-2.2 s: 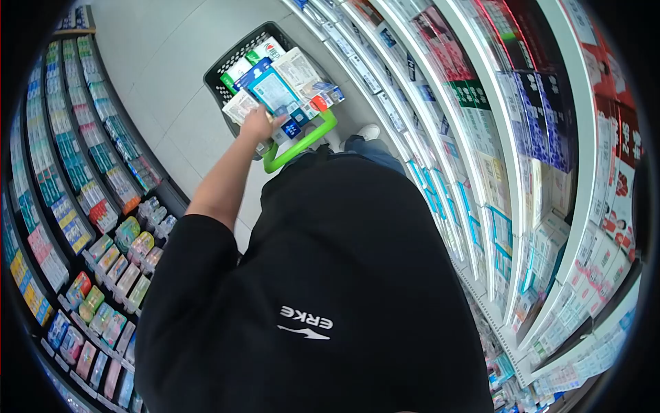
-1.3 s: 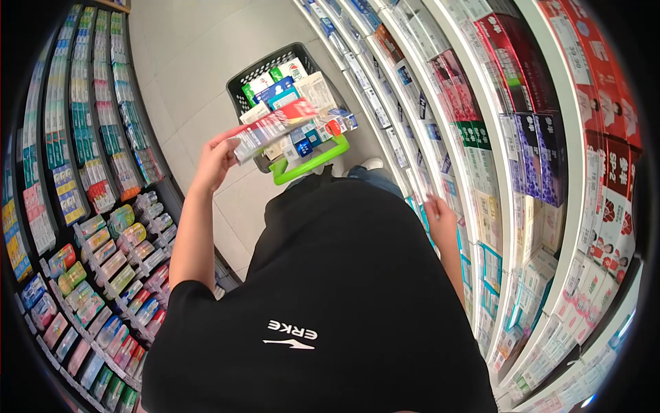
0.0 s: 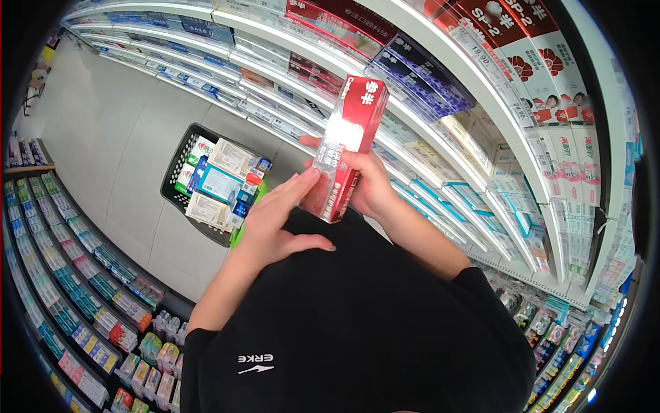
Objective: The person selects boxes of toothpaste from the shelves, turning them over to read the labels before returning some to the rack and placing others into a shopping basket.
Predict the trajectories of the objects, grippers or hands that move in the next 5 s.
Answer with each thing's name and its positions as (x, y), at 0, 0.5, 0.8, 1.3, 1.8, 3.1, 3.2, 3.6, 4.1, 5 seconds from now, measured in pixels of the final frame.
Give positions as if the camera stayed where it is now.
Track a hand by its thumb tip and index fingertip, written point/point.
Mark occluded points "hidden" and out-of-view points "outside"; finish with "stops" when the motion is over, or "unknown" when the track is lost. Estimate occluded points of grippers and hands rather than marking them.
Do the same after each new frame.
black shopping basket cart with green handle: (213, 183) (213, 183) (213, 183) (210, 184) (209, 184) (209, 184) (209, 183) (212, 182) (212, 182) (186, 168)
red toothpaste box: (344, 149) (306, 131) (271, 80) outside outside (331, 1) (331, 1) (338, 7) stops
left hand: (327, 227)/(315, 176) (304, 187)/(292, 155) (264, 174)/(247, 158) (261, 201)/(251, 213) (261, 200)/(252, 213) (261, 200)/(252, 213) (260, 199)/(252, 213) (260, 199)/(252, 212) (259, 199)/(249, 212) (223, 186)/(217, 194)
right hand: (345, 151)/(321, 130) (313, 161)/(316, 125) (306, 105)/(308, 65) (313, 12)/outside (340, 10)/outside (352, 26)/(361, 8) (351, 27)/(359, 7) (397, 71)/(420, 41) (416, 81)/(438, 68) (355, 168)/(350, 156)

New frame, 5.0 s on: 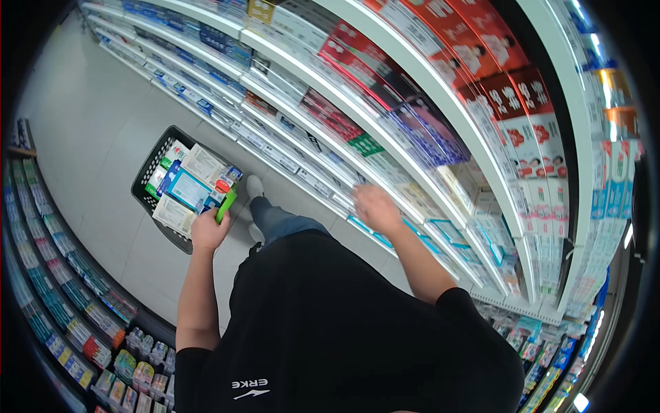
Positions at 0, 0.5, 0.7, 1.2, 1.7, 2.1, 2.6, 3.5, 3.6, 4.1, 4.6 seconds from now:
black shopping basket cart with green handle: (184, 187) (149, 159) (141, 145) (131, 130) (108, 113) (112, 106) (130, 120) stops
white and gold toothpaste box: hidden hidden hidden hidden hidden hidden hidden (112, 139) (125, 110) (195, 109) (199, 75)
left hand: (226, 212)/(218, 219) (192, 193)/(192, 202) (182, 187)/(183, 196) (166, 177)/(165, 187) (151, 160)/(151, 172) (151, 157)/(153, 163) (156, 167)/(138, 167) (97, 144)/(101, 133) (102, 120)/(109, 105) (135, 77)/(179, 90) (180, 129)/(180, 78)
right hand: (358, 206)/(354, 194) (344, 222)/(343, 219) (332, 198)/(331, 197) (318, 180)/(321, 180) (297, 182)/(299, 182) (272, 201)/(276, 200) (277, 230)/(282, 231) (267, 212)/(273, 210) (263, 181)/(269, 178) (276, 93)/(229, 91) (266, 111)/(232, 110)

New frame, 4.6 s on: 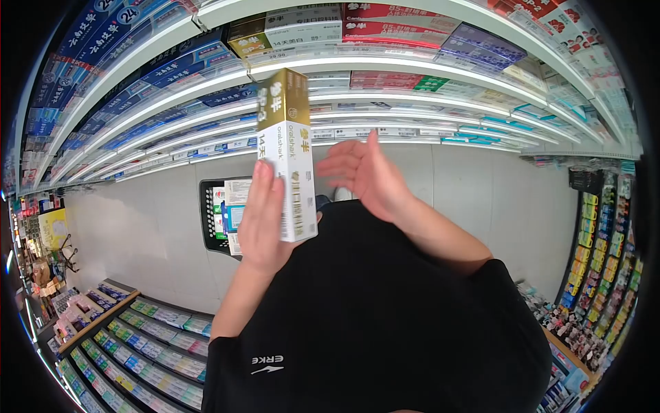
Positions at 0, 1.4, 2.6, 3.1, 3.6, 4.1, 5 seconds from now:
white and gold toothpaste box: (287, 155) (262, 29) (275, 22) (274, 20) (282, 23) stops
left hand: (309, 207)/(277, 174) (273, 214)/(259, 209) stops
right hand: (366, 134)/(332, 152) (290, 34)/(273, 12) (282, 31)/(286, 1) (282, 32)/(295, 6) (338, 33)/outside (376, 23)/(399, 14) (377, 25)/(394, 8)

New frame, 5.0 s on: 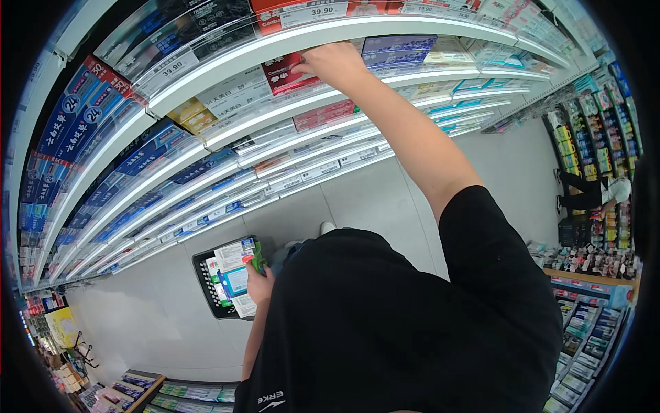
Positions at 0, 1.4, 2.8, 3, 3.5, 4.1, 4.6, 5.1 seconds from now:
black shopping basket cart with green handle: (230, 279) (204, 300) (135, 305) stops
blue toothpaste box: hidden hidden (215, 293) (212, 295) (149, 291) (158, 300) (162, 290) (154, 285)
left hand: (264, 267)/(250, 262) (258, 290)/(255, 297) (202, 286)/(208, 299) (207, 291)/(210, 299) (145, 319)/(147, 304) (134, 296)/(153, 288) (138, 300)/(151, 291) (134, 299)/(144, 287)
right hand: (294, 71)/(304, 51) (285, 238)/(268, 230) (345, 208)/(352, 204) (374, 240)/(379, 236) (179, 231)/(181, 220) (121, 252)/(138, 274) (137, 243)/(147, 264) (137, 210)/(132, 240)

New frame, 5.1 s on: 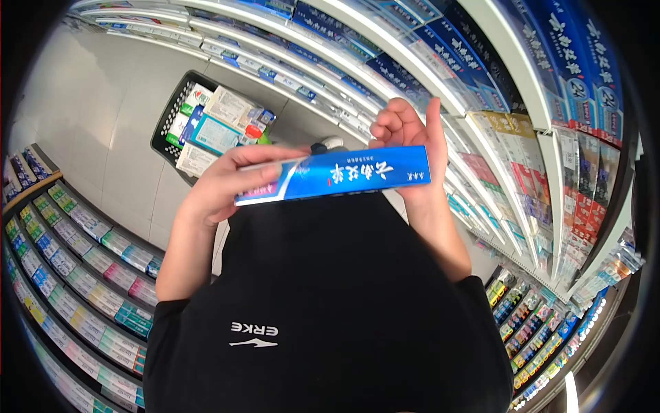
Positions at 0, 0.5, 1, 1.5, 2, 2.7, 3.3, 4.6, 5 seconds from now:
blue toothpaste box: (332, 174) (343, 55) (349, 49) outside outside outside outside stops
left hand: (279, 165)/(302, 154) (280, 100)/(299, 67) (328, 74)/(322, 40) outside outside outside outside stops
right hand: (442, 102)/(395, 105) (383, 117)/(371, 82) (372, 134)/(401, 68) (421, 44)/(465, 13) (433, 30)/(475, 19) (437, 5)/outside outside outside outside

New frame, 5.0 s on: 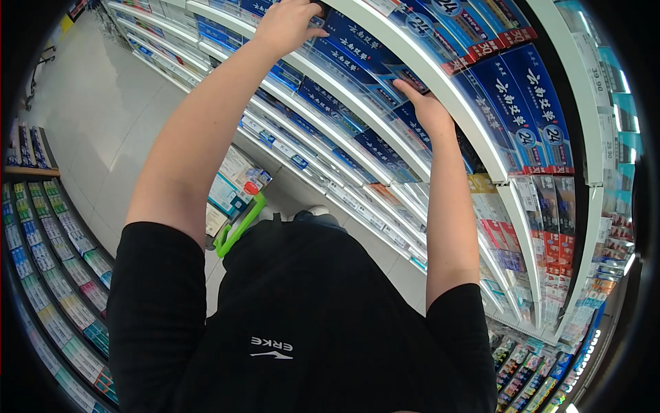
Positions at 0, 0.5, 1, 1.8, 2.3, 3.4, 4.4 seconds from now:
black shopping basket cart with green handle: (227, 196) (227, 196) (227, 196) (211, 180) (199, 183) (140, 155) (116, 110)
left hand: (320, 32)/(315, 15) (322, 44)/(317, 15) (319, 32)/(315, 3) (236, 246)/(224, 246) (222, 245)/(225, 247) (166, 200)/(169, 199) (128, 151)/(131, 155)
right hand: (394, 84)/(415, 73) (400, 147)/(418, 123) (366, 244)/(369, 230) (314, 181)/(312, 176) (257, 210)/(255, 203) (200, 152)/(200, 147) (153, 108)/(152, 105)

